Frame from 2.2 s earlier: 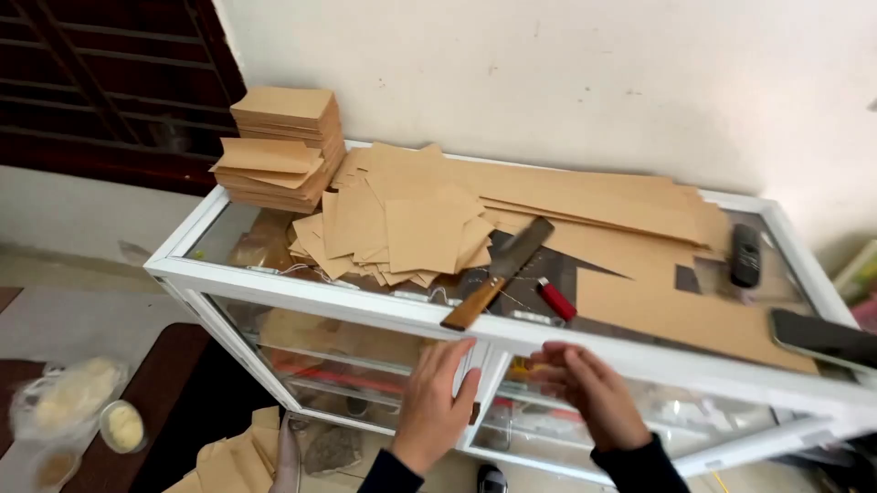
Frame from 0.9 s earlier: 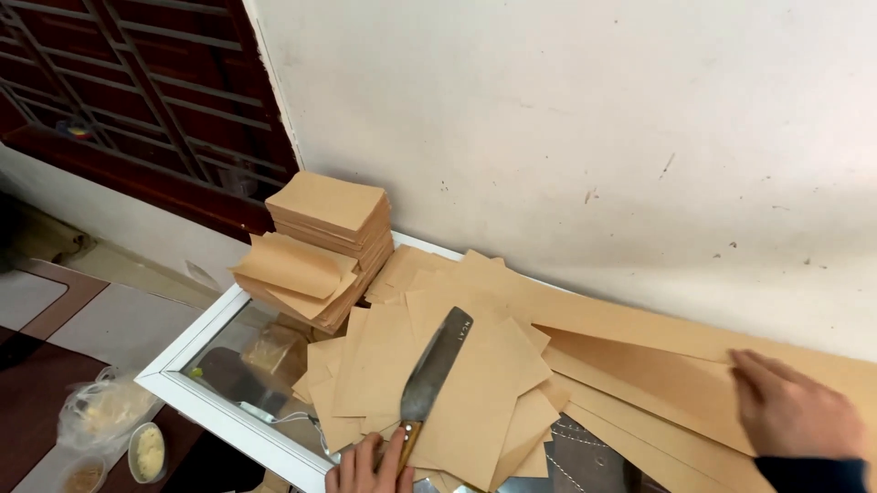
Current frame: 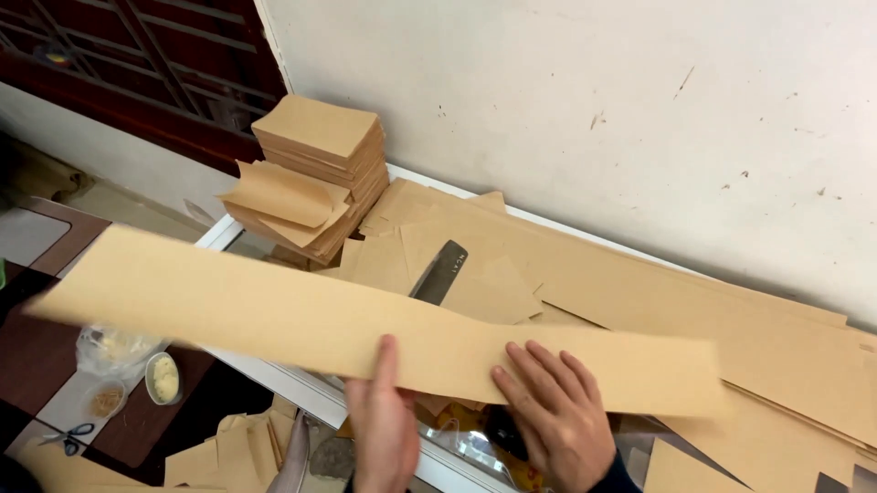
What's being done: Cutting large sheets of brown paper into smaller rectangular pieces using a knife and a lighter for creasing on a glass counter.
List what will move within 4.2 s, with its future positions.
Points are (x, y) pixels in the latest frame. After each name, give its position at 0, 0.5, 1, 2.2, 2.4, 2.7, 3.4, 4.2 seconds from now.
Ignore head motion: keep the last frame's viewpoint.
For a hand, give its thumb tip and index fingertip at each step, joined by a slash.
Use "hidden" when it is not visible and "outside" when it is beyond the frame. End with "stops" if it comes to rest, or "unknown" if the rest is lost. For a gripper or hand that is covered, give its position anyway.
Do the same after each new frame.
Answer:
brown paper strip: (384, 333) (307, 346) (321, 355) (489, 393) stops
left hand: (392, 342)/(383, 322) (275, 342)/(269, 306) (198, 339)/(178, 321) (519, 440)/(521, 384) stops
right hand: (509, 408)/(503, 363) (531, 378)/(534, 338) (633, 397)/(636, 408) (612, 414)/(601, 423) (611, 407)/(600, 421) (606, 415)/(606, 431) stops

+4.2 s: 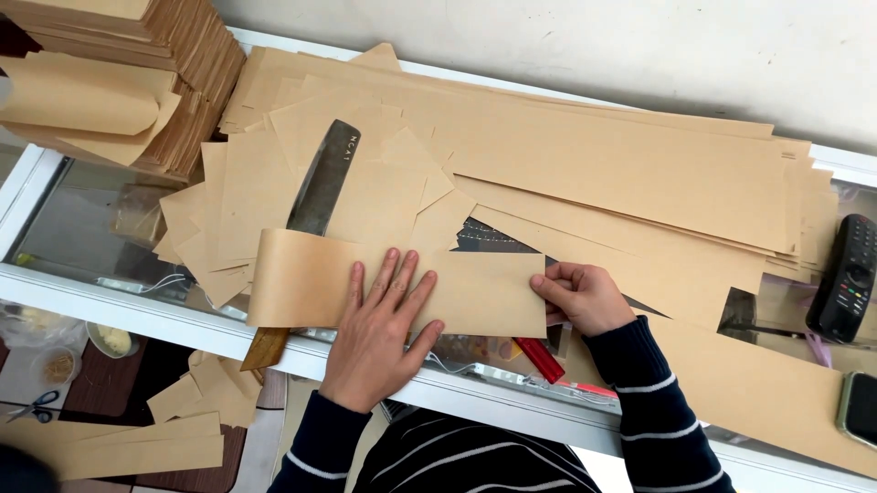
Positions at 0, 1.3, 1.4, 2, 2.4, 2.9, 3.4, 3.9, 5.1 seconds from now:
red lighter: (540, 357) (571, 409) (574, 414) (494, 355) (461, 352) (479, 353) (420, 307) (452, 296) (452, 314)
brown paper strip: (400, 288) (558, 288) (555, 294) (563, 326) (584, 326) (586, 332) (607, 329) (610, 345) (617, 321)
left hand: (441, 323)/(435, 270) (508, 393)/(533, 380) (550, 417)/(563, 399) (497, 367)/(494, 312) (461, 360)/(461, 306) (472, 362)/(476, 313) (435, 324)/(439, 299) (453, 310)/(463, 288) (455, 326)/(460, 308)
right hand: (533, 278)/(536, 290) (690, 292)/(692, 309) (690, 295)/(692, 311) (687, 314)/(695, 332) (709, 317)/(726, 340) (580, 307)/(581, 289) (480, 299)/(473, 291) (482, 305)/(476, 298) (477, 318)/(477, 311)

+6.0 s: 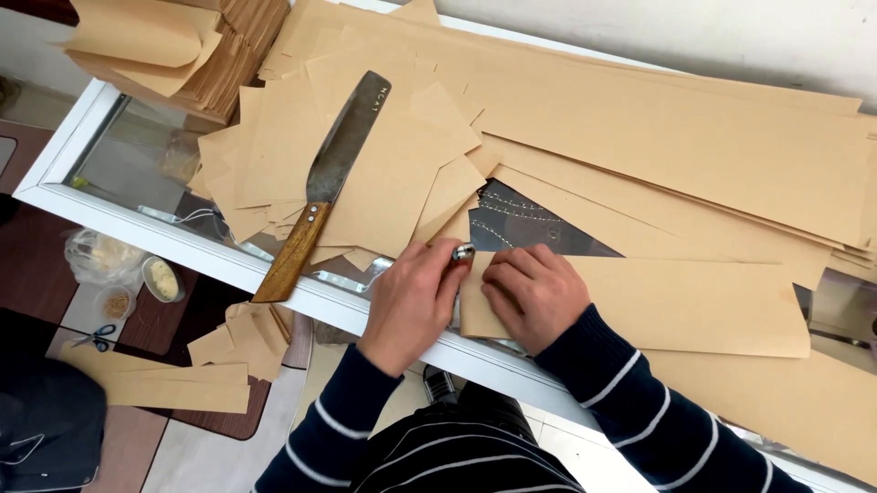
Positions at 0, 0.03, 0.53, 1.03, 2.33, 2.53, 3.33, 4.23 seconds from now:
red lighter: (462, 255) (461, 249) (463, 255) (464, 298) (413, 291) (414, 290) (411, 320) (409, 308)
brown paper strip: (636, 303) (636, 303) (639, 297) (641, 295) (523, 250) (518, 245) (570, 281) (537, 315)
left hand: (463, 269)/(466, 253) (462, 267)/(465, 250) (465, 273)/(469, 255) (465, 317)/(472, 306) (430, 293)/(419, 253) (429, 292)/(420, 255) (459, 324)/(444, 278) (327, 239)/(303, 215)
right hand: (486, 286)/(487, 278) (486, 286)/(488, 278) (492, 279)/(493, 268) (496, 282)/(498, 267) (519, 255)/(538, 213) (507, 257)/(534, 220) (557, 244)/(573, 239) (495, 282)/(510, 289)

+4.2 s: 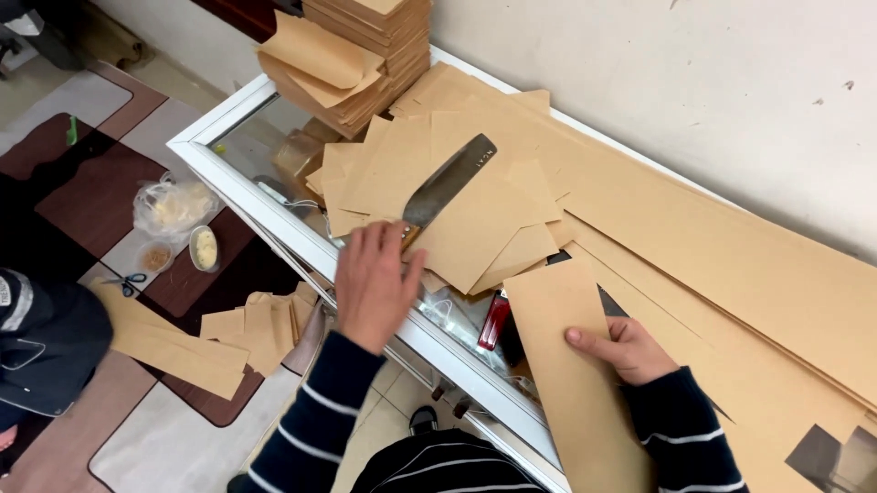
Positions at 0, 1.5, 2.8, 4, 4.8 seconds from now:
wooden-handled knife: (422, 212) (394, 311) (415, 314) (393, 308) (442, 303)
brown paper strip: (581, 377) (610, 403) (598, 404) (604, 385) (593, 388)
left hand: (420, 253)/(406, 228) (381, 343)/(360, 312) (406, 346)/(383, 313) (379, 334)/(360, 308) (436, 329)/(411, 303)
right hand: (550, 336)/(560, 346) (604, 325)/(588, 329) (591, 328)/(581, 333) (601, 322)/(587, 328) (591, 325)/(582, 334)

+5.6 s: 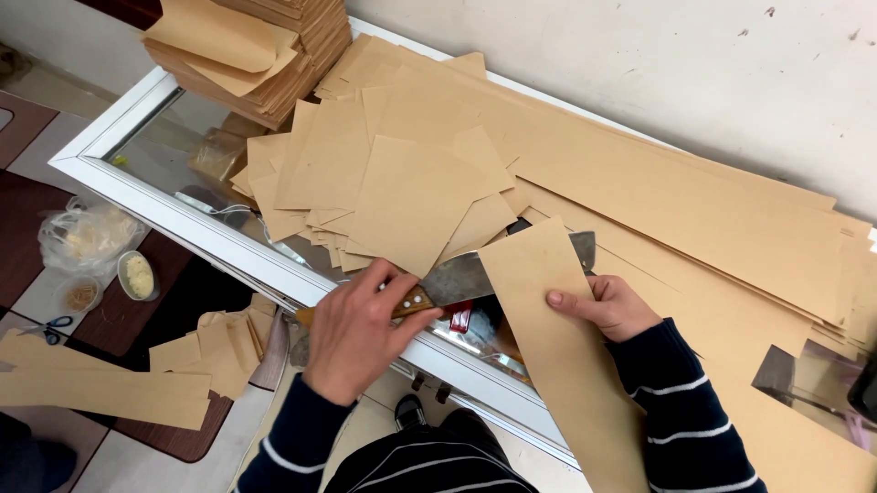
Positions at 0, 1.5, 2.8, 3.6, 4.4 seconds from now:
wooden-handled knife: (449, 282) (459, 283) (405, 284) (410, 282) (412, 277)
left hand: (434, 316)/(414, 288) (449, 314)/(429, 289) (387, 317)/(366, 287) (394, 314)/(375, 283) (397, 308)/(377, 278)

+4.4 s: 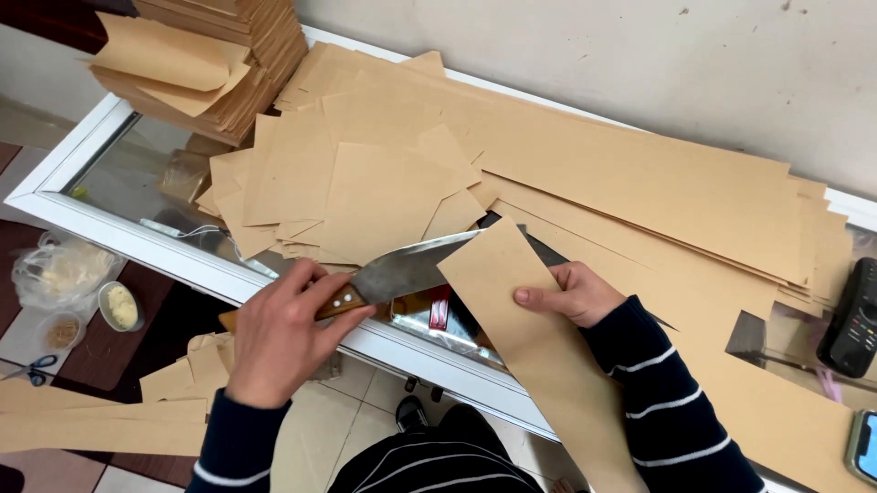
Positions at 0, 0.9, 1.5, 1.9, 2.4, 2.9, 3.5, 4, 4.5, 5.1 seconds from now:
wooden-handled knife: (381, 281) (399, 276) (413, 251) (370, 238) (377, 240) stops
brown paper strip: (551, 356) (551, 357) (552, 358) (578, 332) (595, 316) (598, 311) (636, 349) (722, 405) (660, 340) (664, 181)
left hand: (370, 313)/(347, 285) (390, 309)/(368, 280) (405, 284)/(382, 258) (370, 268)/(343, 249) outside outside outside (711, 384)/(635, 298) (628, 279)/(608, 285) (678, 218)/(616, 177)
right hand: (502, 300)/(513, 304) (501, 303)/(515, 309) (501, 299)/(512, 303) (566, 252)/(555, 256) (579, 235)/(584, 242) (587, 237)/(588, 239) (622, 262)/(622, 264) (720, 330)/(718, 343) (685, 322)/(692, 341) (686, 234)/(681, 210)

